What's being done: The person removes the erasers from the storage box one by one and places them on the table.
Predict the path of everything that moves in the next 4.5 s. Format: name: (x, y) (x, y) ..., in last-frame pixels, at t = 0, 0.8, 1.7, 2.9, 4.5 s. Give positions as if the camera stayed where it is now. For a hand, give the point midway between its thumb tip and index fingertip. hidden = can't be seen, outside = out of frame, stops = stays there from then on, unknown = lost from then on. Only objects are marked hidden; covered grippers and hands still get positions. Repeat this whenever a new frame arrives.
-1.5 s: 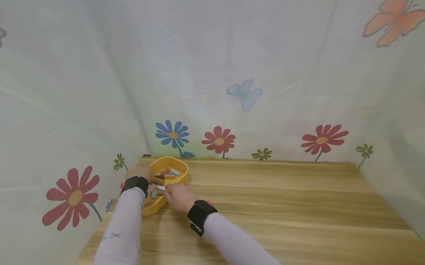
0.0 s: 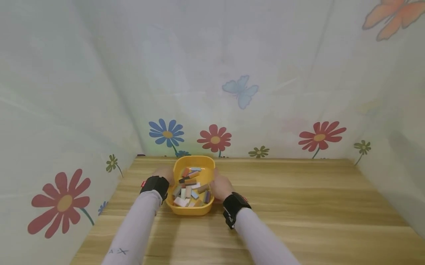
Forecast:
yellow storage box: (192, 185) (227, 190) (251, 191) stops
left hand: (176, 181) (212, 189) (230, 187) (231, 193) (231, 193)
right hand: (217, 174) (250, 178) (272, 179) (256, 189) (249, 194)

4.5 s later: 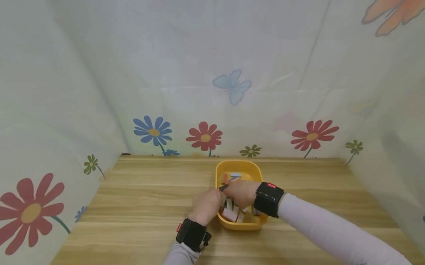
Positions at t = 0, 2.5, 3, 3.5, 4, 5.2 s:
right hand: (240, 197) (314, 189) (292, 170) (248, 185) (228, 207) (228, 205)

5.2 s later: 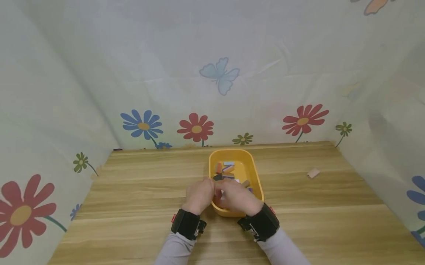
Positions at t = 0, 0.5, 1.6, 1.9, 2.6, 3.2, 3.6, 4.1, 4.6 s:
large white eraser: (222, 197) (261, 176) hidden hidden (309, 193) stops
right hand: (222, 196) (257, 179) (303, 188) (302, 188) (317, 161) (264, 167) (242, 182) (240, 185) (239, 186)

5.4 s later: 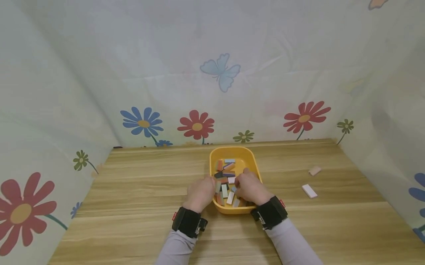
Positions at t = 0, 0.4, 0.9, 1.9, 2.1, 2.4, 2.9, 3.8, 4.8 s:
brown eraser: hidden hidden (268, 163) hidden hidden hidden hidden (294, 181) (294, 181)
right hand: (240, 189) (240, 186) (264, 166) (291, 179) (290, 179) (288, 174) (279, 161) (241, 186) (236, 192)

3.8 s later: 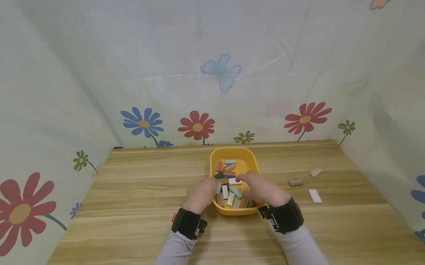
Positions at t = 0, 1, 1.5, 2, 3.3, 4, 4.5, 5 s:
light blue eraser: (236, 193) (236, 193) (234, 194) (234, 193) (274, 179) (276, 185) (278, 190) (278, 190)
right hand: (242, 187) (237, 194) (232, 191) (230, 187) (274, 182) (274, 181) (267, 169) (247, 182)

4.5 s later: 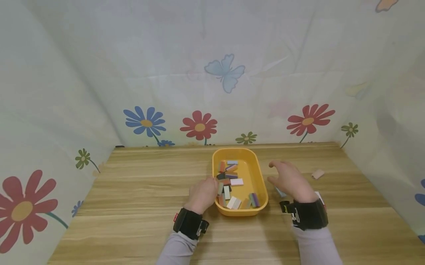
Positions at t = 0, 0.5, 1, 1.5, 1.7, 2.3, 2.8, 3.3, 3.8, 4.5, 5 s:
purple and green eraser: (254, 200) (254, 200) hidden hidden hidden (248, 192) (257, 174) (284, 169) (277, 174) stops
right hand: (270, 170) (250, 183) (251, 196) (249, 200) (249, 200) (248, 193) (254, 172) (280, 169) (275, 171) (272, 172) (271, 164)

